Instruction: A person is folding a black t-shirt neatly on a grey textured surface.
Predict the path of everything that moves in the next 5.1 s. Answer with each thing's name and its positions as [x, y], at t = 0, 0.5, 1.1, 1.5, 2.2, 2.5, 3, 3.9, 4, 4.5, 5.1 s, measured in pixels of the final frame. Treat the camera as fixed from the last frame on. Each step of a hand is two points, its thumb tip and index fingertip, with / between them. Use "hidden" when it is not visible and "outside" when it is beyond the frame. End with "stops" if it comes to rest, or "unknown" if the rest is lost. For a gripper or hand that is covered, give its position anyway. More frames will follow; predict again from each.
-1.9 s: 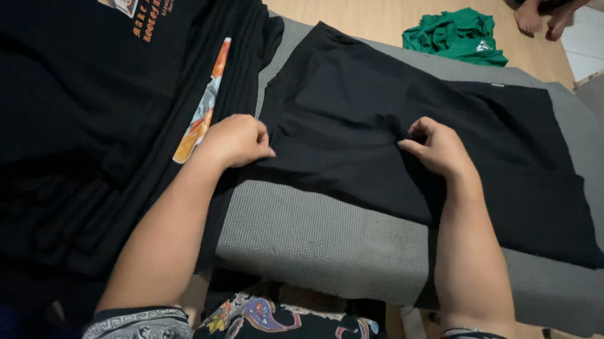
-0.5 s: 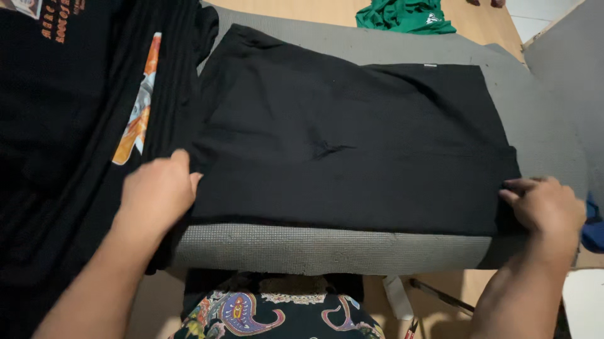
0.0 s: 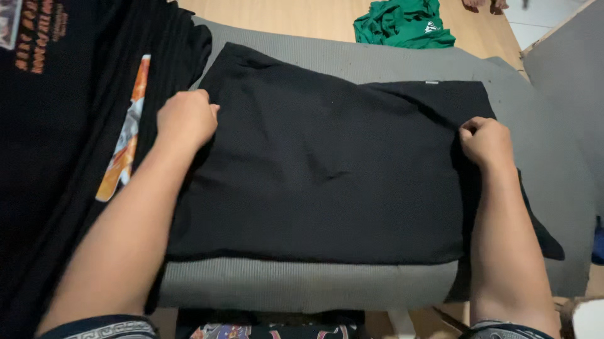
plain black t-shirt: [344, 165] [342, 168] [343, 158] [346, 161] [347, 163] [347, 164] [344, 162] [341, 175] [339, 179] [344, 178] [349, 183]
left hand: [219, 113]/[204, 113] [229, 88]/[212, 76] [207, 83]/[210, 71] [246, 125]/[230, 86] [211, 242]/[193, 208] [203, 263]/[191, 237] [166, 250]/[161, 238] [137, 247]/[128, 235] [144, 268]/[145, 251] [213, 254]/[212, 231] [291, 292]/[284, 229]
right hand: [466, 136]/[461, 138] [441, 100]/[437, 88] [451, 91]/[472, 70] [424, 159]/[436, 129] [479, 177]/[486, 160] [427, 233]/[428, 205] [532, 248]/[544, 245] [553, 267]/[578, 266] [544, 272]/[561, 265] [453, 229]/[463, 199] [352, 191]/[355, 170]

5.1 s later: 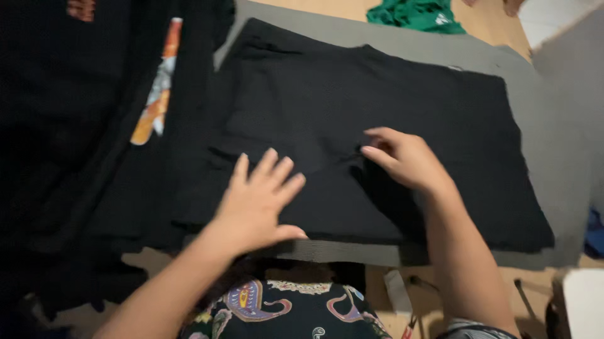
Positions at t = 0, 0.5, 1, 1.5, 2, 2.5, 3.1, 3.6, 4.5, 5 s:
plain black t-shirt: [363, 146] [365, 148] [354, 141] [350, 145] [347, 146] [338, 146] [351, 145] [358, 149] stops
left hand: [305, 242]/[300, 185] [292, 172]/[288, 154] [249, 114]/[245, 91] [258, 108]/[241, 62] [236, 128]/[236, 114] [225, 154]/[253, 123] [234, 140]/[245, 114] [250, 123]/[246, 103] [222, 132]/[210, 103] [226, 134]/[216, 105]
right hand: [365, 156]/[369, 138] [323, 119]/[328, 97] [335, 117]/[348, 80] [345, 142]/[341, 132] [337, 158]/[343, 161] [343, 178]/[356, 179] [335, 165]/[344, 168] [338, 157]/[349, 147] [351, 170]/[366, 154] [326, 172]/[348, 148]

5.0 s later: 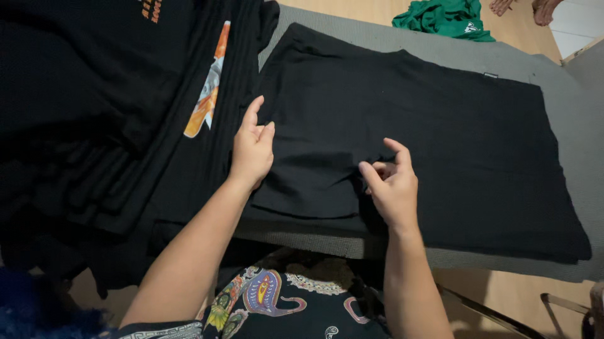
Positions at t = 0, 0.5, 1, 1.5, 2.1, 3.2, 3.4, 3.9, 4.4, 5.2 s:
left hand: [269, 131]/[261, 104] [269, 132]/[255, 97] [275, 154]/[254, 106] [276, 154]/[286, 137] [319, 191]/[303, 144] [311, 173]/[284, 128] [298, 131]/[279, 130] [273, 94]/[267, 81] [264, 90]/[250, 75] [271, 71]/[262, 68]
right hand: [365, 171]/[386, 149] [379, 172]/[404, 146] [364, 193]/[396, 144] [369, 180]/[380, 158] [319, 204]/[329, 162] [445, 207]/[461, 176] [485, 189]/[513, 172] [388, 146]/[389, 133] [393, 119]/[393, 113] [427, 135]/[426, 118]

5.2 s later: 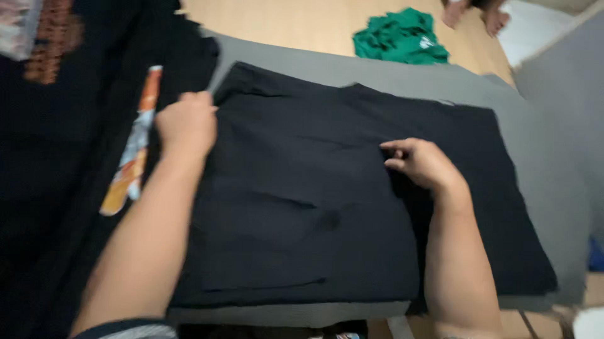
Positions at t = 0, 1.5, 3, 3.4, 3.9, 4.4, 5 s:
plain black t-shirt: [357, 193] [343, 203] [361, 222] [364, 224] [361, 225] [358, 223] [351, 222]
left hand: [214, 115]/[203, 113] [202, 136]/[217, 132] [190, 182]/[204, 171] [190, 181]/[205, 171] [179, 138]/[173, 125] [189, 137]/[184, 114] [192, 135]/[191, 127]
right hand: [388, 172]/[385, 154] [447, 158]/[440, 157] [494, 209]/[511, 202] [547, 252]/[549, 244] [496, 212]/[499, 206] [476, 215]/[479, 203] [494, 258]/[483, 237]

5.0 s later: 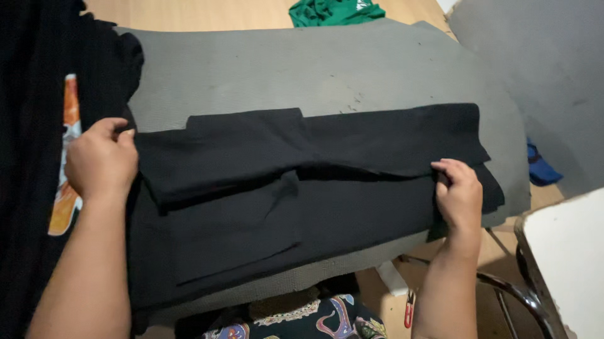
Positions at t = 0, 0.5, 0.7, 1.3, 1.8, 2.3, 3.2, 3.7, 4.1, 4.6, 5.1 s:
plain black t-shirt: [311, 186] [311, 187] [310, 187] [309, 187] [308, 186] [308, 186] [314, 185] [305, 188] [300, 191] [277, 177] [272, 178]
left hand: [128, 138]/[126, 130] [128, 137]/[126, 128] [131, 135]/[128, 129] [129, 138]/[128, 133] [127, 138]/[126, 133] [121, 136]/[116, 129] [157, 133]/[152, 124] [201, 152]/[174, 105] [218, 152]/[223, 123] [182, 105]/[177, 106] [201, 133]/[201, 140]
right hand: [447, 187]/[434, 171] [444, 153]/[438, 155] [394, 140]/[404, 117] [453, 106]/[456, 106] [458, 103]/[458, 112] [470, 104]/[478, 103] [324, 111]/[327, 115] [300, 155]/[291, 111] [291, 143]/[268, 103] [282, 116]/[257, 97] [228, 144]/[235, 136]

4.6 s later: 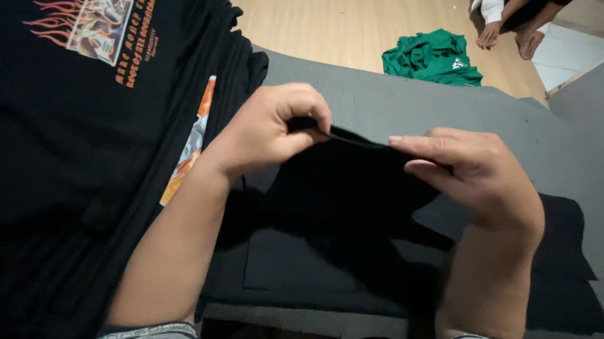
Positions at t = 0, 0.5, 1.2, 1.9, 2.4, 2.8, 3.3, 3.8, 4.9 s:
left hand: [324, 138]/[324, 139] [337, 170]/[337, 176] [320, 171]/[307, 160] [298, 115]/[303, 111] [291, 116]/[295, 120] [297, 162]/[292, 123] [295, 173]/[282, 123] [318, 182]/[307, 141] [333, 302]/[317, 251]
right hand: [409, 173]/[392, 149] [349, 182]/[356, 177] [388, 153]/[407, 159] [392, 148]/[384, 118] [385, 156]/[389, 110] [390, 165]/[385, 150] [383, 205]/[389, 199] [368, 236]/[381, 227] [356, 272]/[350, 265]

